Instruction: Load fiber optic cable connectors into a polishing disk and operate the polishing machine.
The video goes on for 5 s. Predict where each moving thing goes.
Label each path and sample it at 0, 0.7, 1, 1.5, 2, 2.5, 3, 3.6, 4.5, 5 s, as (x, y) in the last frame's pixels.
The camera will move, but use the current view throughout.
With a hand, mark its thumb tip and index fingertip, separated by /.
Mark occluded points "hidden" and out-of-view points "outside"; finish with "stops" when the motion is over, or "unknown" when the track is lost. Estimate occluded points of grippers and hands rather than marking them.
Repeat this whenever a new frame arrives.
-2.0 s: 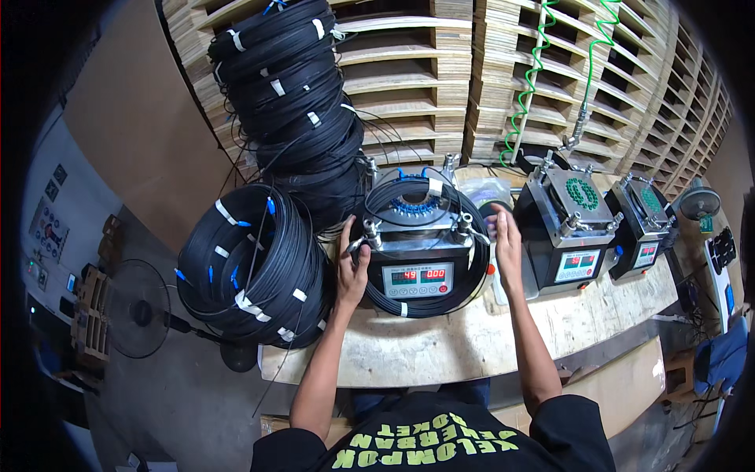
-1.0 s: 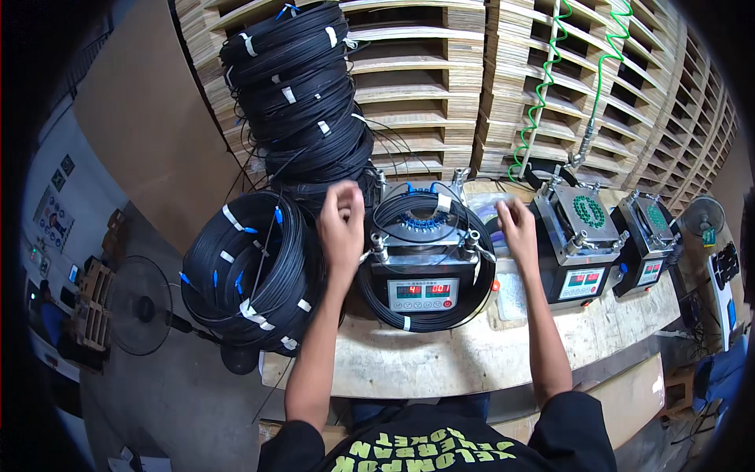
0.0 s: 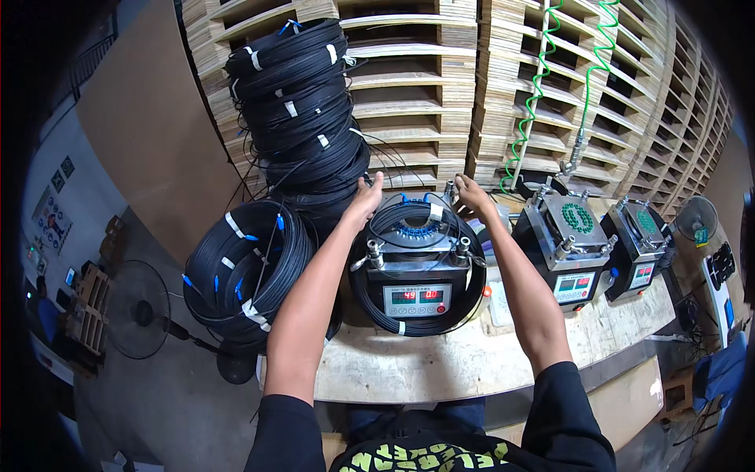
left hand: (384, 172)/(362, 181) (360, 176)/(363, 184) (358, 182)/(361, 187) (364, 183)/(367, 181) (360, 181)/(360, 186) (359, 178)/(359, 185) (370, 189)/(366, 185) (365, 191)/(368, 190) stops
right hand: (456, 176)/(456, 180) (460, 174)/(455, 181) (457, 179)/(455, 183) (458, 179)/(453, 183) (466, 179)/(462, 177) (466, 175)/(465, 177) (465, 179)/(458, 189) (463, 185)/(455, 188) (477, 183)/(465, 193) (473, 185)/(464, 186)

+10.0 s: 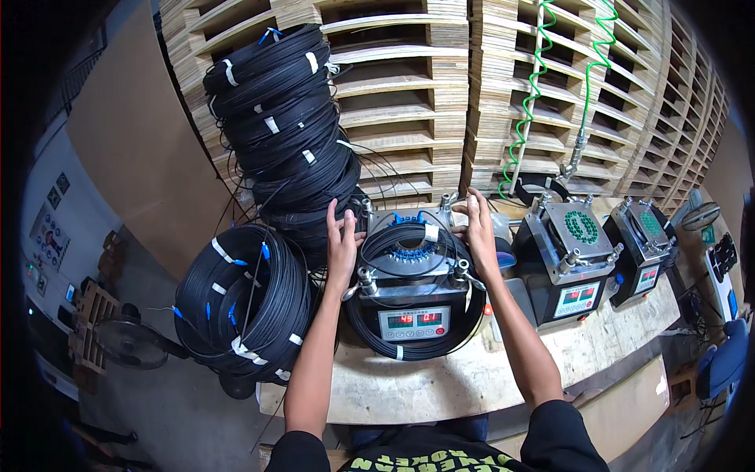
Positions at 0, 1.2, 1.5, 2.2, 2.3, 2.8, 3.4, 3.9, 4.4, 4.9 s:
left hand: (350, 211)/(337, 201) (354, 211)/(340, 200) (354, 211)/(336, 200) (354, 212)/(338, 201) (359, 211)/(340, 198) (361, 214)/(342, 200) (361, 216)/(347, 202) stops

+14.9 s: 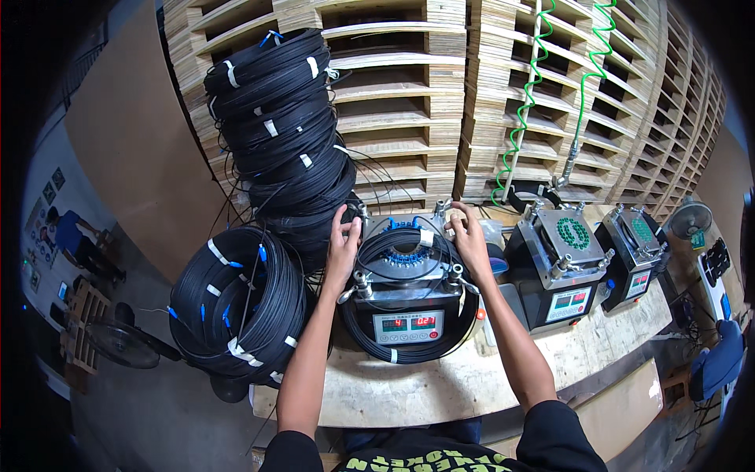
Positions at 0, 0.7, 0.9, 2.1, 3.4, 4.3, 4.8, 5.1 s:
right hand: (455, 215)/(456, 203) (458, 217)/(455, 205) (458, 217)/(455, 204) (456, 217)/(456, 202) (459, 213)/(465, 198) (446, 189)/(449, 207) (452, 194)/(443, 196) (450, 198)/(444, 189)

